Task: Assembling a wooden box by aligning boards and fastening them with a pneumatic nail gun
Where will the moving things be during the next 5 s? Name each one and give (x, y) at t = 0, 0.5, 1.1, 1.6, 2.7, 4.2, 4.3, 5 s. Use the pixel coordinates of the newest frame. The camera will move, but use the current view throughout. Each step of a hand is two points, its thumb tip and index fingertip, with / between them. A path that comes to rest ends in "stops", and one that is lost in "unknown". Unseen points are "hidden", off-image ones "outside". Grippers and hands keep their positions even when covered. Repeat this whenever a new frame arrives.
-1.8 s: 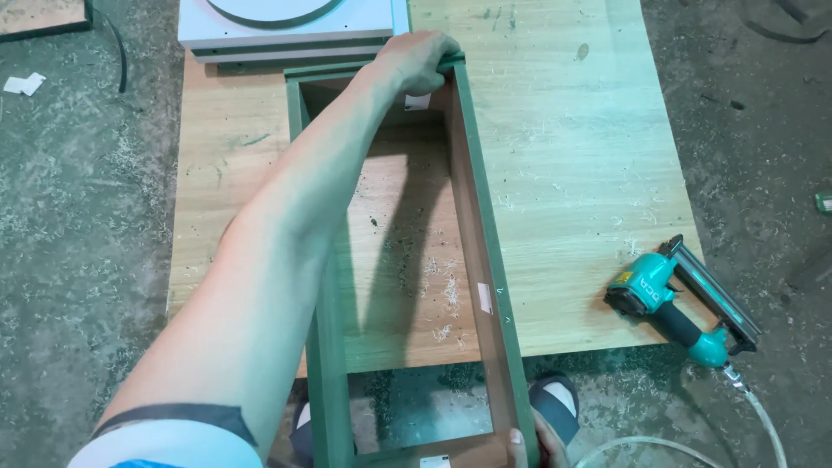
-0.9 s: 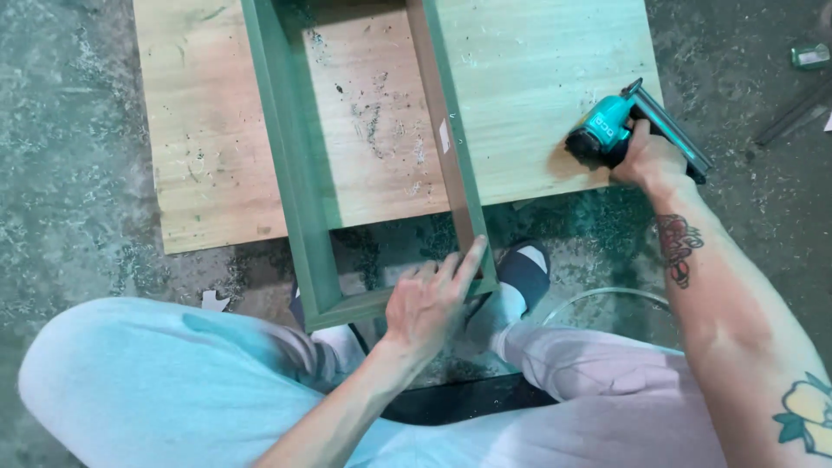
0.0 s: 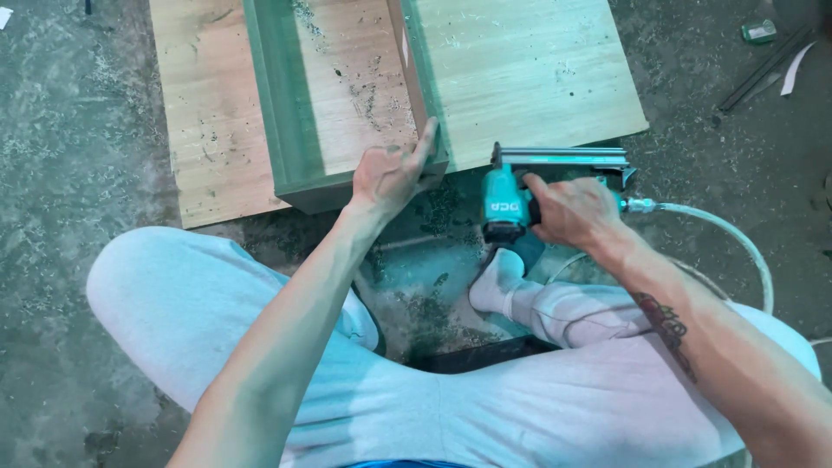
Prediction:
open wooden box frame: (348, 85) (353, 94) (356, 95) (352, 96) (384, 73) (391, 76) (390, 75) (388, 102)
teal pneumatic nail gun: (549, 189) (508, 222) (501, 219) (502, 220) (422, 219) (438, 229) (452, 235) (565, 212)
left hand: (431, 173)/(434, 120) (406, 170)/(434, 119) (400, 163)/(435, 121) (398, 163)/(432, 119) (328, 164)/(349, 120) (325, 157)/(348, 119) (324, 169)/(351, 114) (351, 188)/(307, 123)
right hand: (540, 227)/(534, 179) (508, 254)/(492, 212) (504, 247)/(485, 207) (504, 246)/(490, 212) (423, 235)/(405, 210) (438, 239)/(419, 216) (452, 243)/(434, 221) (554, 237)/(560, 214)

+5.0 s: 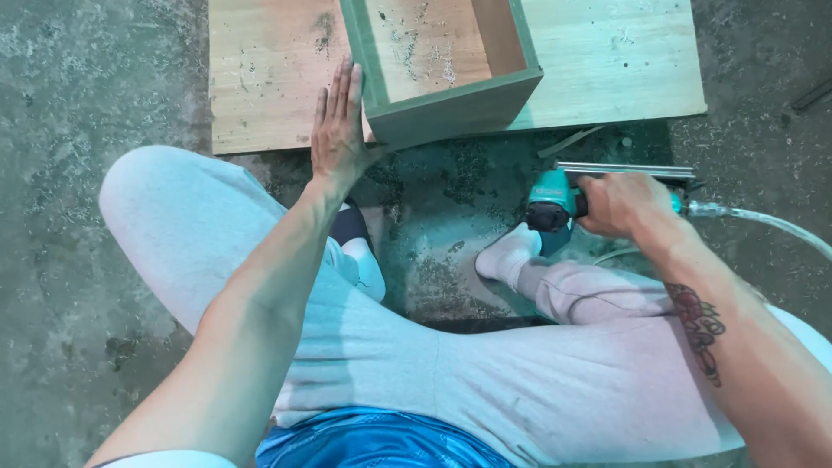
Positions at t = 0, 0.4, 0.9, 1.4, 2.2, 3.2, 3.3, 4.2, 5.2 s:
open wooden box frame: (438, 58) (446, 67) (454, 65) (453, 61) (456, 61) (448, 57) (449, 58) (440, 55) (440, 60)
teal pneumatic nail gun: (601, 195) (499, 202) (457, 207) (452, 198) (450, 191) (556, 184) (572, 175) (564, 167) (568, 163)
left hand: (388, 144)/(357, 67) (383, 142)/(366, 69) (386, 153)/(381, 79) (370, 135)/(378, 79) (370, 126)/(379, 80) (469, 84)/(468, 53) (490, 105)/(476, 78) (463, 118)/(451, 98) (465, 119)/(451, 100)
right hand: (585, 219)/(596, 197) (491, 223)/(487, 198) (452, 224)/(444, 197) (448, 205)/(434, 184) (445, 199)/(435, 180) (539, 211)/(535, 177) (555, 206)/(550, 167) (548, 190)/(538, 161) (553, 181)/(545, 161)

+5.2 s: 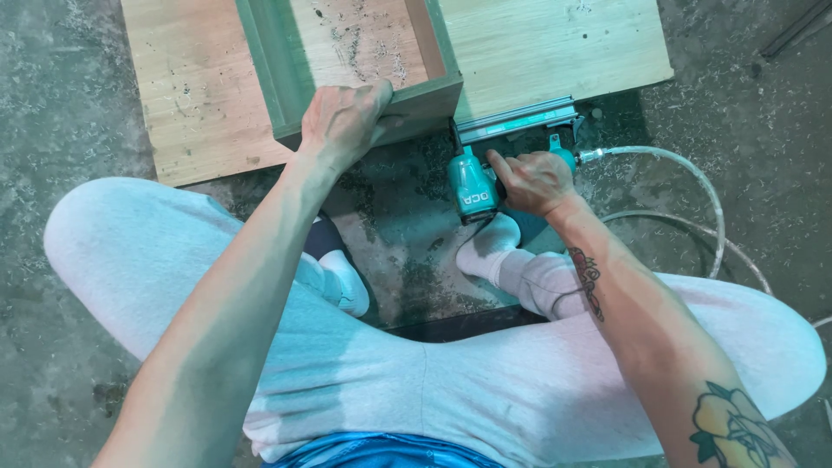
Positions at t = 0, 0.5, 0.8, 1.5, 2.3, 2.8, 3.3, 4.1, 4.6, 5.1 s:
open wooden box frame: (351, 58) (351, 58) (348, 59) (264, 50) (253, 43) (225, 69) (245, 58) (270, 6) (286, 22) (306, 57)
teal pneumatic nail gun: (510, 156) (509, 158) (507, 157) (592, 98) (506, 90) (506, 90) (506, 90) (506, 90) (589, 66) (564, 86)
left hand: (393, 119)/(371, 101) (390, 120)/(369, 102) (389, 120)/(370, 103) (245, 157)/(237, 135) (242, 184)/(213, 194) (207, 242)/(161, 224) (71, 66)/(67, 46) (313, 36)/outside (349, 140)/(356, 129) (353, 118)/(346, 95)
right hand: (505, 170)/(493, 150) (502, 169)/(498, 161) (502, 170)/(501, 166) (563, 134)/(571, 85) outside outside (442, 121)/(460, 127) (352, 256)/(373, 254) (571, 111)/(596, 42) (562, 97)/(564, 55)

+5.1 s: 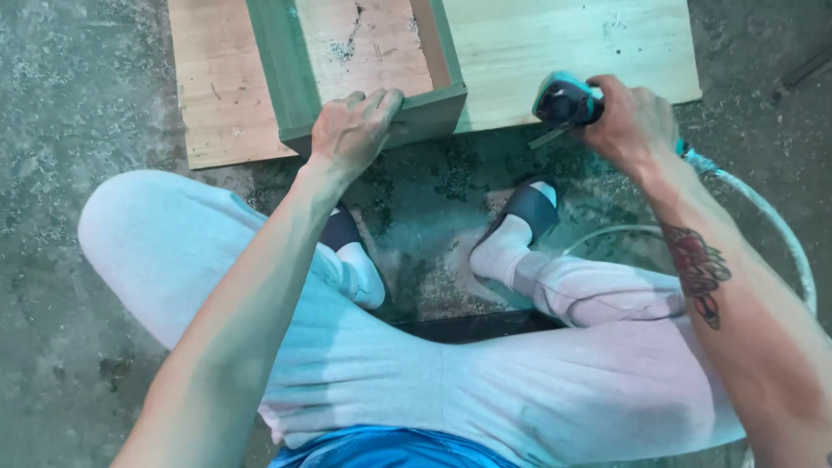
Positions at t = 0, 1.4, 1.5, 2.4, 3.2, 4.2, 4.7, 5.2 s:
open wooden box frame: (358, 62) (353, 79) (352, 79) (353, 85) (356, 87) (347, 93) (362, 89) (406, 91)
teal pneumatic nail gun: (598, 110) (516, 178) (517, 176) (516, 173) (510, 182) (507, 180) (463, 218) (422, 217)
left hand: (394, 123)/(391, 101) (407, 134)/(398, 118) (408, 135)/(398, 118) (408, 135)/(398, 120) (403, 136)/(399, 116) (400, 138)/(396, 114) (282, 144)/(302, 121) (344, 135)/(358, 118)
right hand: (590, 121)/(595, 82) (501, 184)/(505, 180) (502, 184)/(504, 180) (502, 181)/(507, 183) (495, 194)/(492, 183) (492, 194)/(491, 186) (460, 226)/(451, 209) (425, 221)/(416, 204)

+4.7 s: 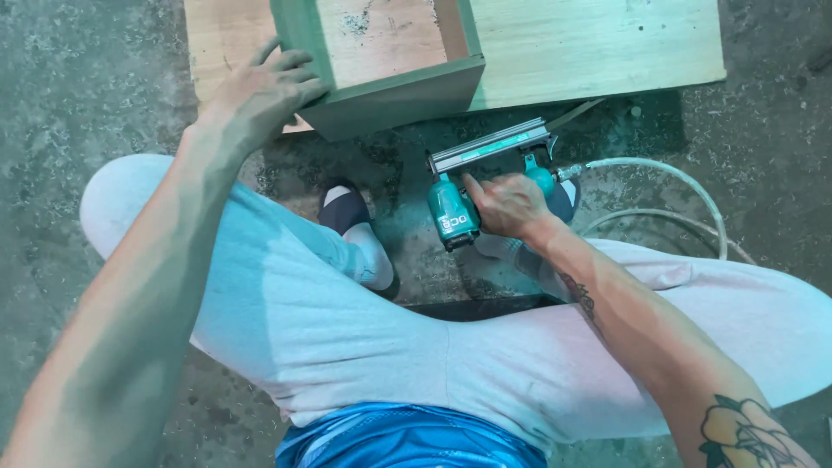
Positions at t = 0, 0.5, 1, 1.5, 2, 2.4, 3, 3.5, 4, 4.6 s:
open wooden box frame: (380, 55) (426, 53) (442, 55) (444, 59) (439, 58) (442, 57) (443, 56) (437, 52) outside outside
teal pneumatic nail gun: (489, 179) (453, 178) (453, 164) (452, 164) (452, 173) (447, 165) (448, 162) (536, 160) (719, 13) (731, 18)
left hand: (301, 115)/(320, 91) (363, 102)/(378, 83) (355, 85)/(386, 57) (347, 84)/(385, 52) (343, 85)/(380, 53) (345, 84)/(383, 53) (343, 82)/(382, 49) (336, 77)/(366, 35) (360, 71)/(345, 67) outside
right hand: (482, 194)/(473, 177) (446, 190)/(437, 173) (445, 177)/(436, 162) (446, 176)/(443, 168) (446, 184)/(438, 166) (440, 176)/(431, 154) (441, 172)/(444, 172) (535, 182)/(529, 160) (673, 44)/outside outside

